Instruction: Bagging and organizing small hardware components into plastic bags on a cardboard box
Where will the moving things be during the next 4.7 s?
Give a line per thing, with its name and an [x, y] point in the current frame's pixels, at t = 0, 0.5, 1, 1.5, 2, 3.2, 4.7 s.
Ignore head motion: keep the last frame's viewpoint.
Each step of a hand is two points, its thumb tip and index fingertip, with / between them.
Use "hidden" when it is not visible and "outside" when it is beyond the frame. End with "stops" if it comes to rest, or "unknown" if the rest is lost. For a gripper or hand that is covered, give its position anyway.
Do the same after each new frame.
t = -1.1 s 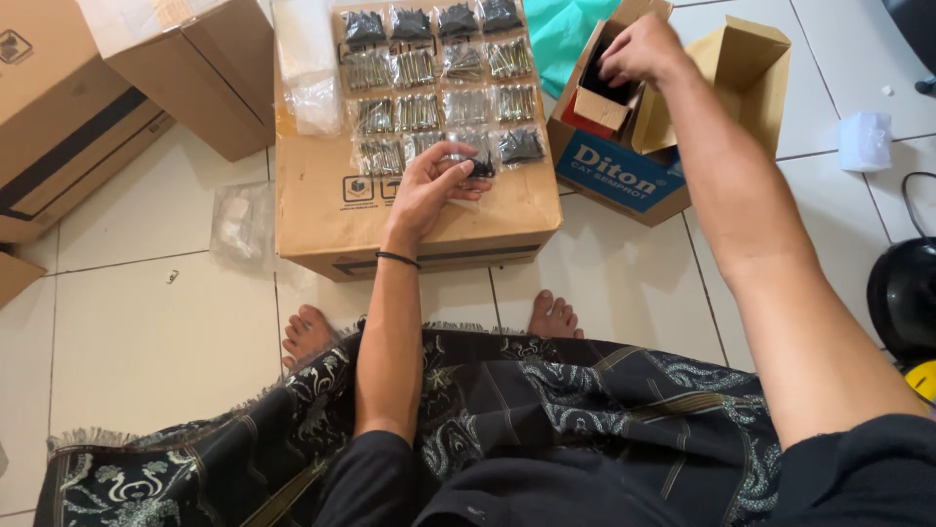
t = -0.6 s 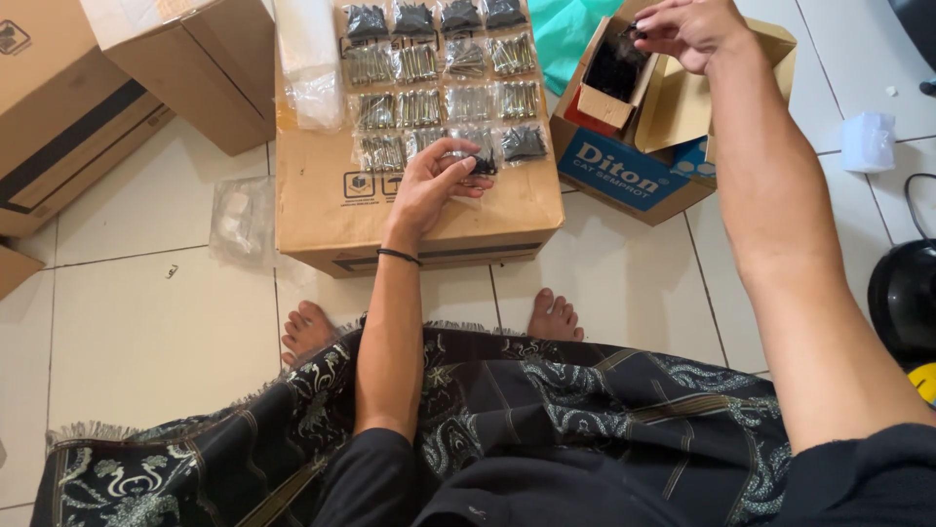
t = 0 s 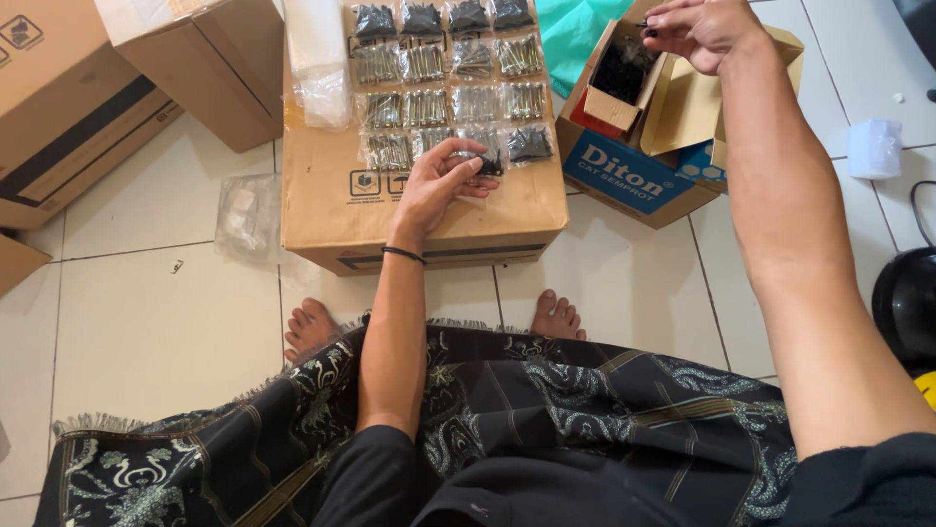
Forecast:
pinch of black screws: [648, 31] [640, 22] [615, 30] [502, 73] [495, 108] hidden hidden
right hand: [650, 24]/[650, 17] [644, 15]/[644, 8] [620, 25]/[614, 19] [510, 72]/[496, 63] [498, 105]/[487, 104] [487, 85]/[455, 76] [614, 94]/[600, 78]

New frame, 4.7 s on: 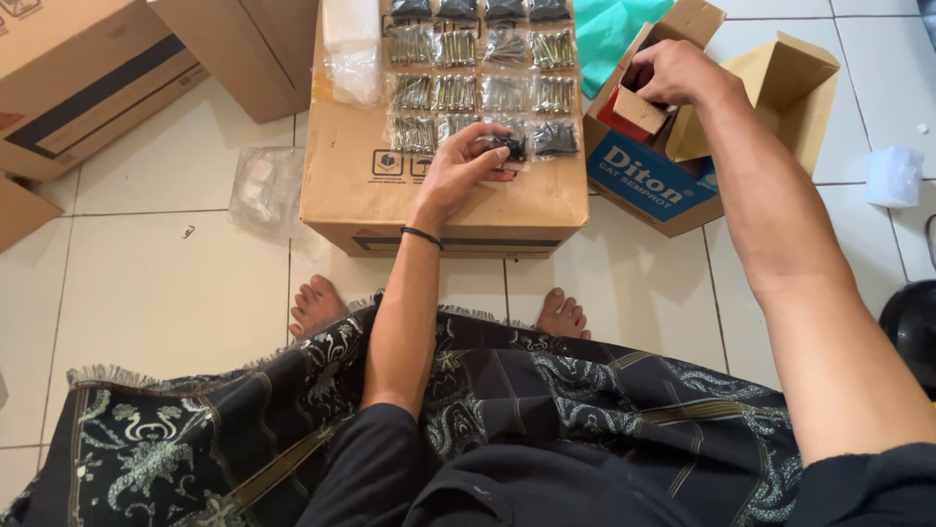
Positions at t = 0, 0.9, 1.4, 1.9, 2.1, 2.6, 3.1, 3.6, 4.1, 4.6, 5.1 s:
clear plastic bag of black screws: [507, 146] [506, 149] [505, 145] [507, 138] [515, 150] [517, 148] [515, 142] [505, 128] [502, 98] [500, 114] [502, 104]
pinch of black screws: hidden hidden hidden hidden [643, 63] [532, 99] hidden hidden hidden hidden hidden
left hand: [507, 152]/[512, 134] [504, 151]/[509, 136] [500, 150]/[505, 133] [506, 149]/[511, 127] [514, 163]/[519, 143] [517, 164]/[522, 141] [513, 159]/[516, 138] [496, 128]/[499, 121] [491, 111]/[459, 96] [498, 127]/[495, 86] [502, 122]/[484, 92]
right hand: [643, 98]/[630, 81] [638, 109]/[634, 96] [643, 105]/[634, 102] [646, 98]/[639, 91] [645, 65]/[641, 52] [539, 100]/[531, 94] [516, 90]/[506, 91] [503, 110]/[509, 105] [505, 129]/[493, 76] [503, 131]/[514, 102] [500, 123]/[504, 89]

